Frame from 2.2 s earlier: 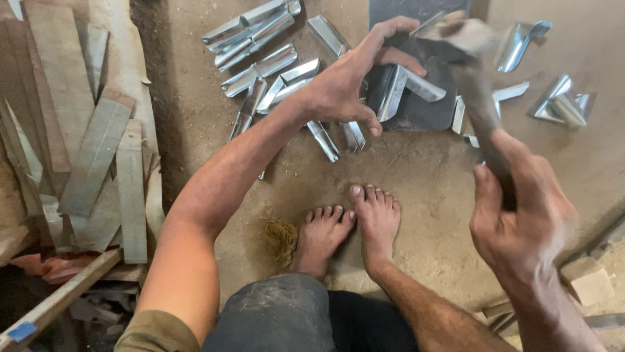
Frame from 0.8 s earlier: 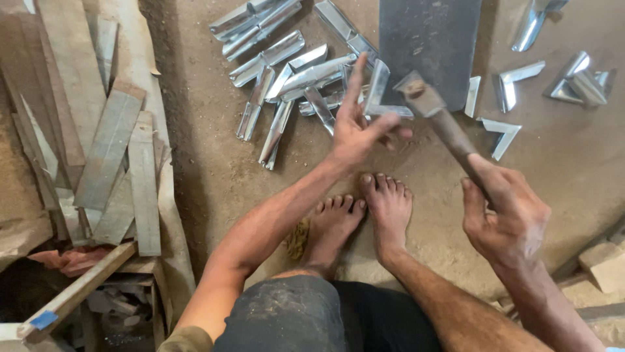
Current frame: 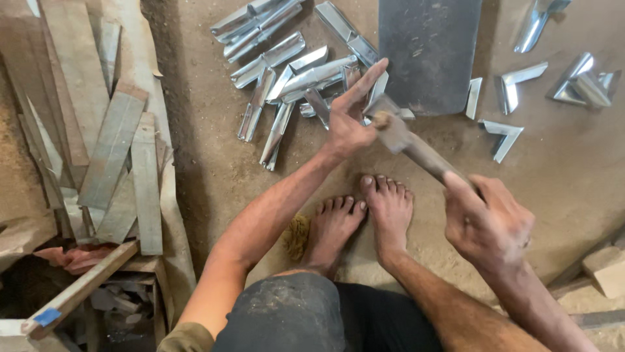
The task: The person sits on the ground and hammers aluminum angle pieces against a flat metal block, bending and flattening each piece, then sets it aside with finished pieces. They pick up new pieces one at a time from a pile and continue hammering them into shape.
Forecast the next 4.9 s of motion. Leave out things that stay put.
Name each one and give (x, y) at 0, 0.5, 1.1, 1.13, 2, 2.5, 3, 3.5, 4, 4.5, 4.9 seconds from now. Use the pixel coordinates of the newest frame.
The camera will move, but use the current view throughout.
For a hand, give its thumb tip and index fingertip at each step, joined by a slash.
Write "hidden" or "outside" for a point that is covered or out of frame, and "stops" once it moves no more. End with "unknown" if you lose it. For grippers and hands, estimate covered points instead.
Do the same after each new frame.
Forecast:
wooden-handled hammer: (420, 152) (415, 177) (399, 187) (399, 187) (399, 187) (399, 187) (398, 186) (433, 156) (434, 158) (484, 134) (512, 134)
shiny aluminum angle piece: (379, 98) (323, 107) (494, 61) stops
shiny aluminum angle piece: (256, 105) (256, 105) (249, 102) (248, 100) (396, 160) (410, 172) (387, 136) (385, 92) (385, 91) (374, 87) (405, 38)
left hand: (403, 118)/(389, 47) (308, 83)/(337, 66) (245, 126)/(204, 96) (243, 125)/(202, 97) (382, 122)/(398, 119) (398, 212)/(425, 135) (393, 156)/(369, 97) (390, 126)/(384, 52) (392, 125)/(388, 53) (397, 123)/(389, 38) (421, 96)/outside
right hand: (450, 186)/(451, 167) (435, 218)/(441, 204) (430, 200)/(430, 186) (429, 198)/(430, 183) (400, 185)/(412, 163) (406, 192)/(399, 189) (408, 213)/(423, 197) (450, 201)/(464, 176) (449, 192)/(461, 174) (482, 189)/(511, 163) (499, 191)/(538, 162)

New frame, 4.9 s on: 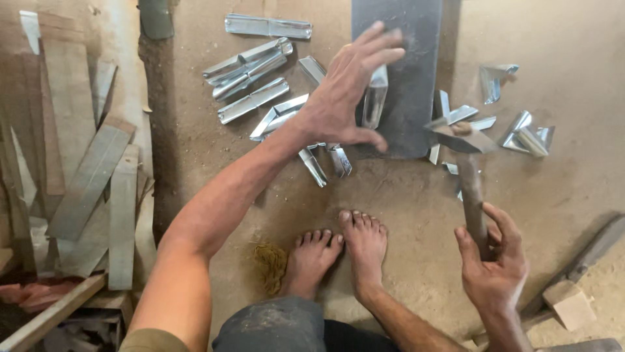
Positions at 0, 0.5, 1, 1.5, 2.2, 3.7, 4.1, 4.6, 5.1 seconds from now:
wooden-handled hammer: (470, 178) (480, 179) (468, 163) (447, 147) (458, 193) (421, 138) (434, 166) (395, 190) (436, 185)
shiny aluminum angle piece: (375, 96) (388, 163) (387, 119) (384, 120) (396, 118) (378, 124) (358, 153) (355, 135) (352, 146)
left hand: (390, 143)/(391, 49) (391, 194)/(393, 134) (372, 179)/(391, 78) (367, 181)/(387, 63) (421, 116)/(386, 70) (366, 177)/(391, 73) (375, 178)/(360, 134) (372, 152)/(359, 102) (374, 166)/(364, 129)
right hand: (462, 229)/(493, 204) (499, 247)/(523, 214) (470, 217)/(495, 190) (454, 206)/(476, 180) (459, 226)/(480, 213) (452, 201)/(468, 168) (444, 227)/(464, 200) (422, 222)/(422, 203) (450, 244)/(465, 221)

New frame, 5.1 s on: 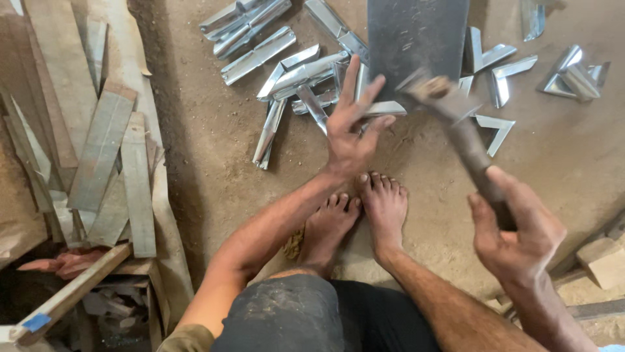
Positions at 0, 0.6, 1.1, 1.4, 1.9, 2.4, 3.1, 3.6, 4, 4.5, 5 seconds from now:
wooden-handled hammer: (465, 139) (411, 169) (407, 140) (418, 132) (389, 182) (389, 173) (389, 173) (389, 173) (389, 173) (393, 184) (423, 156)
shiny aluminum angle piece: (369, 100) (373, 101) (372, 93) (368, 94) (565, 65) stops
shiny aluminum angle piece: (269, 134) (269, 134) (269, 134) (269, 134) (269, 134) (231, 125) (340, 140) (388, 153) (407, 174) (378, 134) (375, 89)
left hand: (394, 122)/(382, 78) (387, 137)/(375, 56) (392, 122)/(376, 53) (391, 115)/(373, 48) (353, 108)/(333, 58) (246, 128)/(219, 111) (335, 147)/(323, 107) (388, 124)/(398, 126) (388, 209)/(418, 137) (380, 158)/(358, 99) (368, 116)/(364, 44)
right hand: (478, 203)/(497, 178) (449, 196)/(456, 178) (446, 190)/(448, 167) (455, 188)/(456, 164) (416, 217)/(417, 204) (417, 189)/(419, 175) (399, 194)/(427, 146) (393, 180)/(404, 166) (401, 193)/(392, 202) (403, 214)/(417, 193) (449, 215)/(467, 193)

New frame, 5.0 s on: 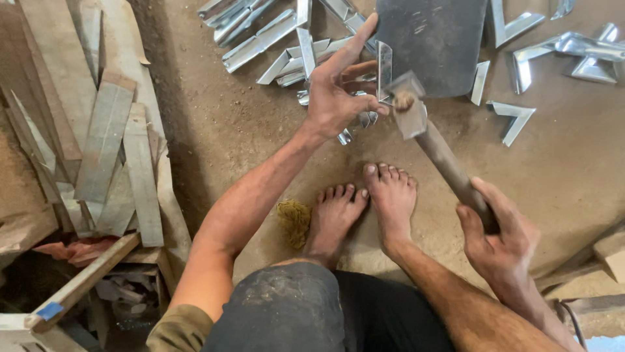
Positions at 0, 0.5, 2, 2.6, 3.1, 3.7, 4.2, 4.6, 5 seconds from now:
wooden-handled hammer: (435, 147) (434, 127) (537, 124) (526, 127) (530, 94) (490, 108) (507, 133) (487, 99) (484, 106)
shiny aluminum angle piece: (385, 74) (387, 72) (431, 3) (418, 114) (424, 43) (415, 47) (413, 53) (418, 46) (410, 51)
left hand: (377, 103)/(373, 25) (383, 104)/(385, 28) (436, 72)/outside (418, 150)/(425, 74) (407, 117)/outside (399, 115)/outside (451, 33)/outside (418, 119)/outside (403, 125)/outside
right hand: (460, 208)/(481, 185) (458, 190)/(472, 168) (509, 187)/(556, 156) (543, 211)/(577, 163) (531, 166)/(571, 134) (490, 160)/(516, 131) (506, 164)/(528, 150) (508, 139)/(526, 129) (476, 155)/(506, 126)

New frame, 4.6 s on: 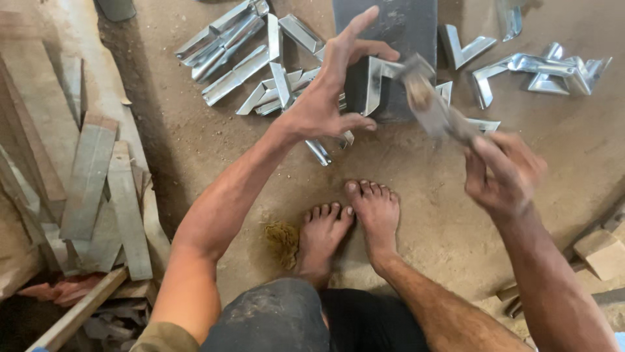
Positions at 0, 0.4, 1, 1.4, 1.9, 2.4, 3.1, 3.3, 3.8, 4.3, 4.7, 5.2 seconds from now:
wooden-handled hammer: (449, 119) (449, 125) (437, 80) (477, 113) (403, 178) (402, 157) (395, 170) (422, 135) (383, 184) (372, 157) stops
shiny aluminum angle piece: (379, 78) (375, 80) (383, 78) (314, 107) (360, 117) (353, 99) (354, 110) (345, 111) (449, 49) hidden hidden hidden
shiny aluminum angle piece: (276, 62) (276, 62) (276, 62) (276, 62) (276, 62) (276, 62) (276, 62) (276, 62) (276, 62) (343, 185) (368, 175) (364, 173)
left hand: (387, 142)/(368, 11) (374, 148)/(381, 9) (377, 141)/(380, 9) (364, 152)/(338, 90) (375, 139)/(348, 85) (374, 119)/(359, 59) (381, 122)/(355, 54) (367, 119)/(332, 54) (316, 73)/(261, 11) (317, 190)/(317, 171) (362, 143)/(377, 135) (383, 145)/(384, 143)
right hand: (474, 153)/(486, 146) (447, 170)/(470, 143) (452, 155)/(470, 115) (477, 175)/(502, 141) (444, 221)/(450, 202) (432, 190)/(428, 169) (430, 203)/(430, 181) (449, 192)/(458, 164) (408, 223)/(408, 206) (372, 213)/(399, 173) (380, 197)/(392, 170) (369, 200)/(377, 192)

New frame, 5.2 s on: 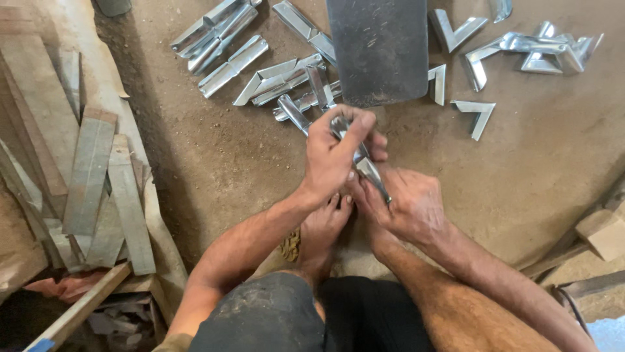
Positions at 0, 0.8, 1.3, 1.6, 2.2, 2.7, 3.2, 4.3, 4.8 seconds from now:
wooden-handled hammer: (368, 141) (368, 141) (401, 155) (394, 139) (389, 147) (391, 145) (473, 112) (471, 95) (418, 80)
shiny aluminum angle piece: (361, 159) (357, 144) (348, 87) (348, 85) (350, 84) (351, 80) (382, 31) (380, 61) (377, 73)
left hand: (379, 129)/(380, 128) (370, 171)/(336, 111) (364, 126)/(334, 49) (372, 120)/(344, 43) (366, 117)/(342, 48) (353, 113)/(346, 47) (394, 59)/outside (371, 136)/(373, 15) (374, 129)/outside
right hand: (368, 187)/(375, 179) (401, 208)/(415, 183) (439, 197)/(453, 179) (430, 181)/(442, 155) (433, 181)/(440, 164) (436, 186)/(441, 165) (479, 177)/(520, 151) (512, 175)/(537, 143) (464, 142)/(477, 116)

